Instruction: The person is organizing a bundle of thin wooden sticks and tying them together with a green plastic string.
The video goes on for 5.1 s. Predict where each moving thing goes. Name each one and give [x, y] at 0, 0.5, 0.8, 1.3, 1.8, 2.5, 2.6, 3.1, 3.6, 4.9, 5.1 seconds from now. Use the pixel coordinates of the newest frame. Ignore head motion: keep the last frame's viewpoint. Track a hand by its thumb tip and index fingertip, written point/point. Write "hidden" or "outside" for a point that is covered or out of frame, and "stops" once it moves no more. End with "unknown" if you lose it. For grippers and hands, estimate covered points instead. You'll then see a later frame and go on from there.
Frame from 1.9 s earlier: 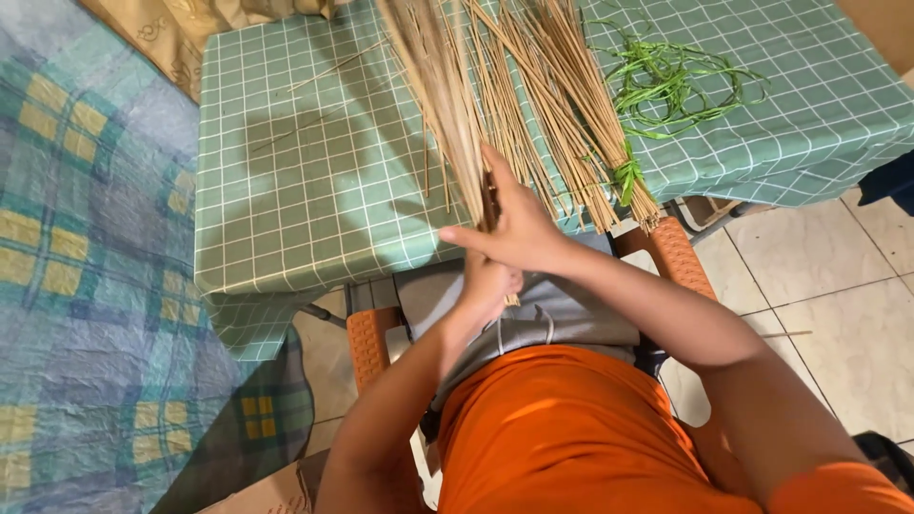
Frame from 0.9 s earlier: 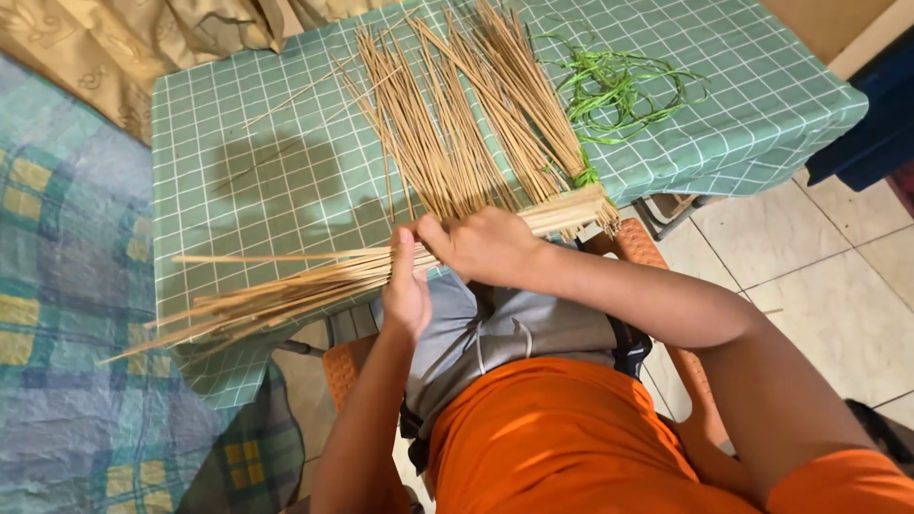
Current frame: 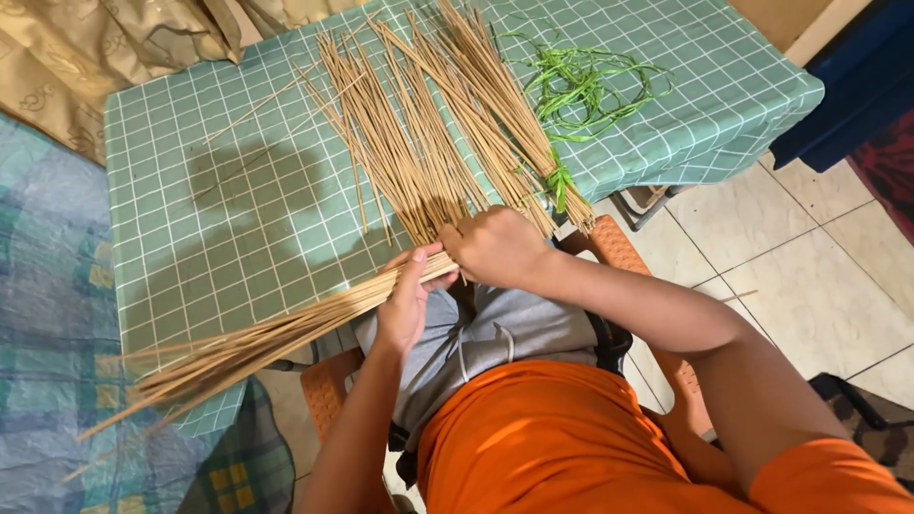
bundle of thin wooden sticks: [307, 326] [300, 310] [288, 315] [341, 296] [318, 294] [293, 298] [258, 311] [248, 340] [255, 333] [288, 337] [263, 325]
piece of green plastic string: hidden hidden hidden [522, 132] [409, 204] [422, 250] [440, 258] [431, 251] [420, 241] [453, 285] [429, 250]
tangle of green plastic strings: [583, 86] [583, 86] [592, 82] [541, 95] [502, 163] stops
left hand: [424, 253]/[440, 247] [415, 251]/[435, 251] [416, 248]/[434, 248] [407, 253]/[433, 254] [387, 241]/[401, 237] [395, 245]/[411, 249] [405, 247]/[416, 248] [405, 241]/[410, 236] [382, 242]/[407, 237] [409, 287]/[433, 285] [368, 252]/[405, 247]
right hand: [463, 251]/[459, 245] [595, 128]/[596, 109] [624, 131]/[624, 123] [519, 158]/[521, 147] [445, 263]/[436, 247] [460, 305]/[455, 304] [459, 300]/[462, 302] [467, 244]/[454, 249] [443, 232]/[436, 235] [475, 320]/[464, 314] [486, 279]/[528, 281]

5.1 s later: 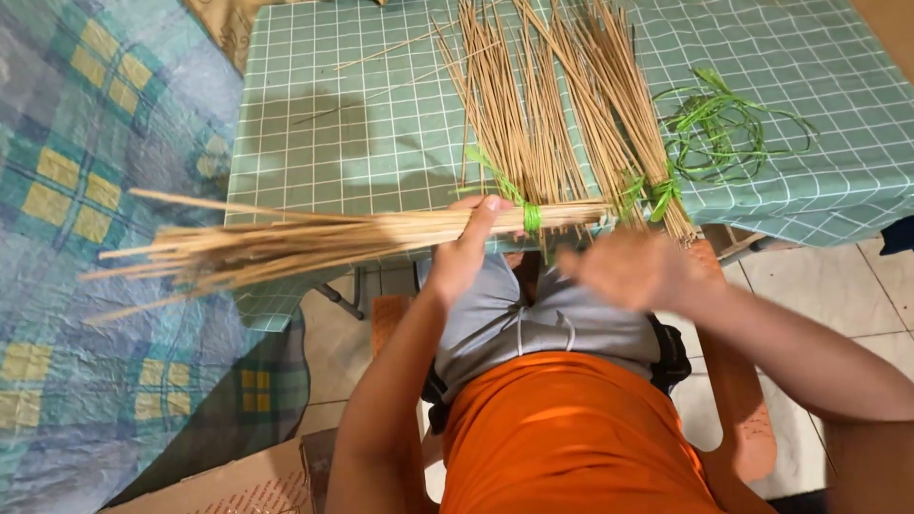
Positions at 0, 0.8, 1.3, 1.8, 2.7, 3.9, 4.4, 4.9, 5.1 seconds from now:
bundle of thin wooden sticks: [371, 237] [356, 253] [400, 216] [358, 209] [374, 247] [363, 239] [376, 224] [386, 221] [375, 246]
piece of green plastic string: [531, 218] [529, 219] [499, 263] [504, 208] [511, 221] [522, 209] [530, 237] [549, 269] [530, 223]
left hand: [486, 199]/[510, 209] [496, 216]/[511, 211] [468, 228]/[472, 244] [471, 188]/[480, 195] [464, 218]/[460, 215] [489, 208]/[482, 198] [485, 223]/[493, 220] [503, 240]/[522, 253] [479, 209]/[495, 214]
right hand: [572, 264]/[613, 277] [601, 161]/[591, 158] [568, 203]/[550, 198] [592, 368]/[591, 386] [559, 236]/[548, 235] [523, 295]/[515, 291] [554, 252]/[544, 248] [564, 234]/[548, 234] [534, 264]/[524, 266]

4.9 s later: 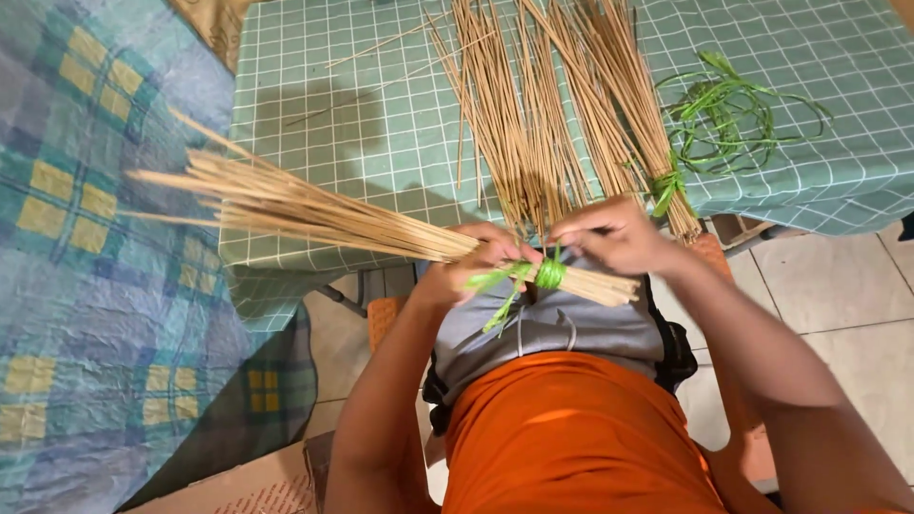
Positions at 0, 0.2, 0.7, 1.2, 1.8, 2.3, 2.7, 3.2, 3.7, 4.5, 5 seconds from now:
bundle of thin wooden sticks: [378, 228] [371, 253] [359, 252] [365, 248] [363, 221] [365, 239] [356, 245] [361, 263] [356, 251] [352, 243] [356, 279]
piece of green plastic string: [548, 273] [529, 223] [520, 230] [544, 242] [531, 237] [537, 237] [539, 227] [549, 239] [536, 251] [538, 248] [543, 237]
left hand: [500, 245]/[521, 257] [476, 211]/[493, 215] [489, 207]/[491, 188] [532, 242]/[528, 217] [528, 224]/[515, 219] [516, 217]/[509, 193] [527, 226]/[521, 218] [548, 239]/[546, 233] [528, 230]/[522, 230] [533, 229]/[526, 230] [550, 243]/[541, 243]
right hand: [564, 235]/[547, 235] [535, 265]/[525, 267] [528, 221]/[526, 223] [547, 226]/[577, 201] [536, 245]/[544, 235] [553, 230]/[544, 229] [552, 237]/[552, 232] [545, 234]/[569, 202] [546, 243]/[536, 235] [537, 254]/[540, 230] [557, 231]/[543, 219]

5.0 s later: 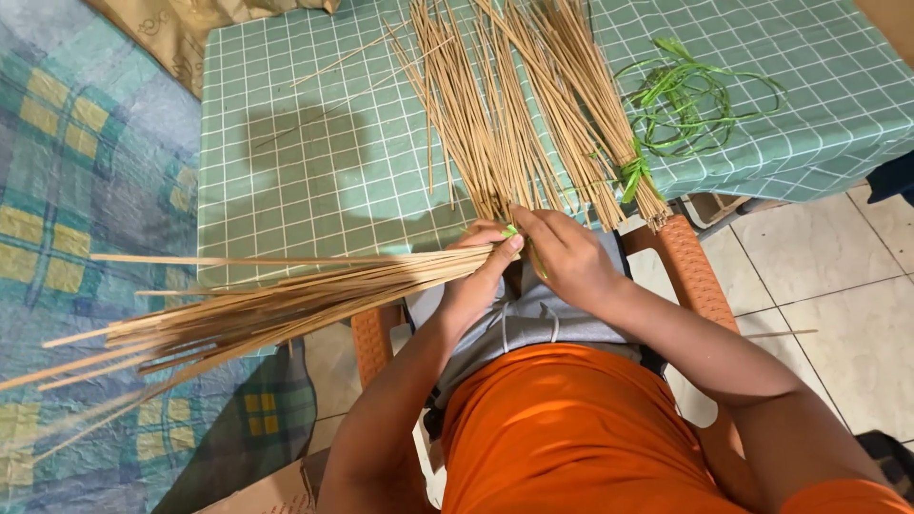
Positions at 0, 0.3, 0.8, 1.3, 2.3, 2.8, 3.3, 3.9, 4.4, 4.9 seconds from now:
bundle of thin wooden sticks: [328, 293] [325, 285] [328, 231] [370, 206] [657, 61] [639, 79] [647, 105] stops
piece of green plastic string: [511, 233] [515, 234] [504, 243] [507, 248] [687, 149] [683, 156] [678, 165] stops
small bunch of thin wooden sticks: hidden hidden hidden hidden hidden hidden hidden [536, 130] [466, 173] [432, 175]
left hand: [520, 238]/[513, 239] [514, 232]/[508, 235] [480, 214]/[476, 215] [477, 218]/[464, 218] [502, 231]/[506, 218] [469, 208]/[492, 218] [458, 203]/[481, 214] [482, 212]/[497, 217] [454, 208]/[474, 186] [451, 199]/[466, 185]
right hand: [526, 226]/[511, 215] [520, 228]/[509, 220] [520, 237]/[507, 232] [537, 250]/[529, 253] [666, 162]/[685, 143] [611, 172]/[630, 168] [551, 223]/[545, 215] [563, 233]/[562, 233] [521, 262]/[525, 263] [521, 275]/[523, 276]

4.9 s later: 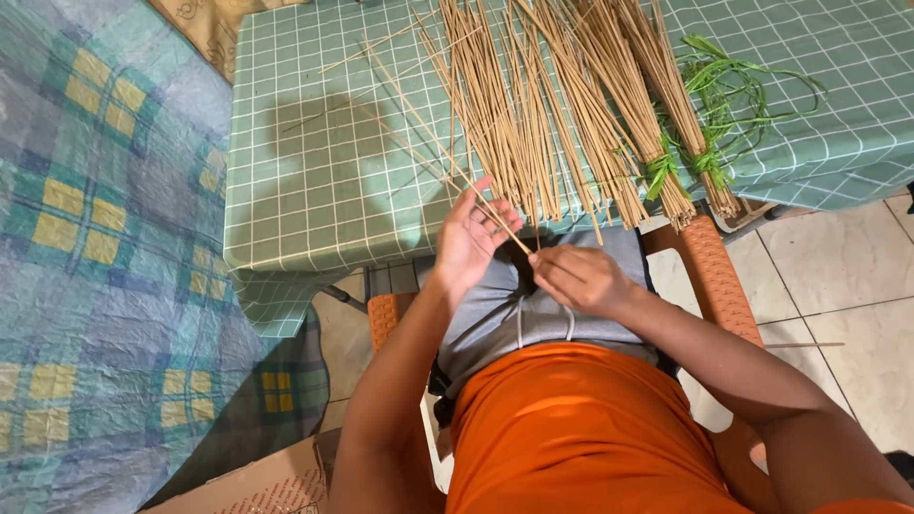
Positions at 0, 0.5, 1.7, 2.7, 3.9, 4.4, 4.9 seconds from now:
small bunch of thin wooden sticks: [454, 164] [481, 195] [516, 180] [496, 181] [487, 159] [499, 157] [497, 120]
left hand: [471, 190]/[487, 176] [486, 202]/[500, 205] [534, 227]/[543, 210] [500, 209]/[514, 220] [489, 205]/[499, 213] [512, 207]/[523, 212] [510, 168]/[522, 171]
right hand: [538, 269]/[540, 270] [552, 271]/[544, 250] [536, 208]/[518, 195] [522, 284]/[534, 281] [544, 239]/[542, 233] [526, 264]/[529, 267] [524, 259]/[527, 238]

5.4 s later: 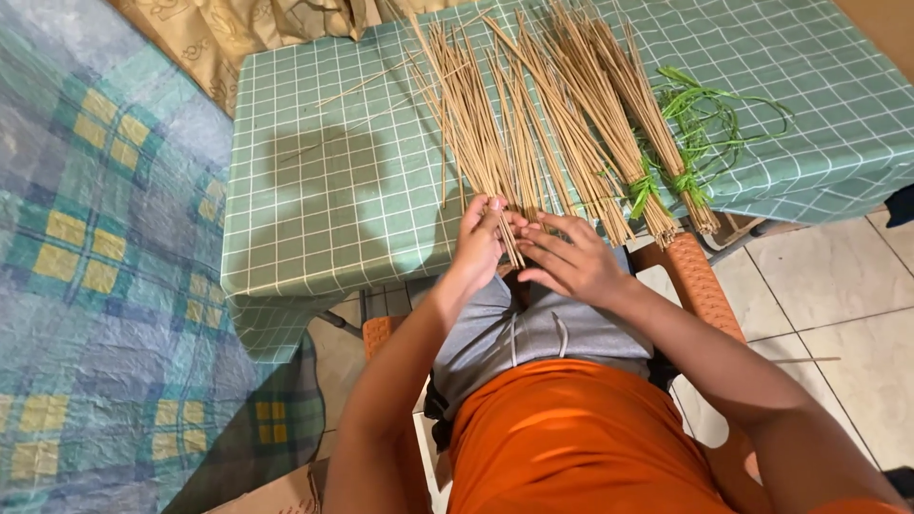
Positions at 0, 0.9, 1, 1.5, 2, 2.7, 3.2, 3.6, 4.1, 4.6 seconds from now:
small bunch of thin wooden sticks: [471, 150] [467, 153] [470, 154] [465, 153] [482, 153] [445, 144] [455, 143] [463, 150] [479, 156] [432, 145]
left hand: [493, 200]/[500, 201] [486, 198]/[493, 199] [491, 197]/[499, 203] [490, 203]/[499, 204] [485, 205]/[505, 216] [453, 191]/[469, 201] [464, 193]/[479, 206] [473, 199]/[488, 207] [476, 201]/[496, 200] [446, 191]/[467, 204]
right hand: [517, 271]/[521, 247] [548, 241]/[544, 236] [552, 241]/[553, 240] [521, 283]/[527, 285] [510, 294]/[514, 283] [551, 242]/[544, 236] [551, 237]/[543, 232] [537, 273]/[533, 275] [521, 315]/[503, 299] [547, 261]/[545, 232]

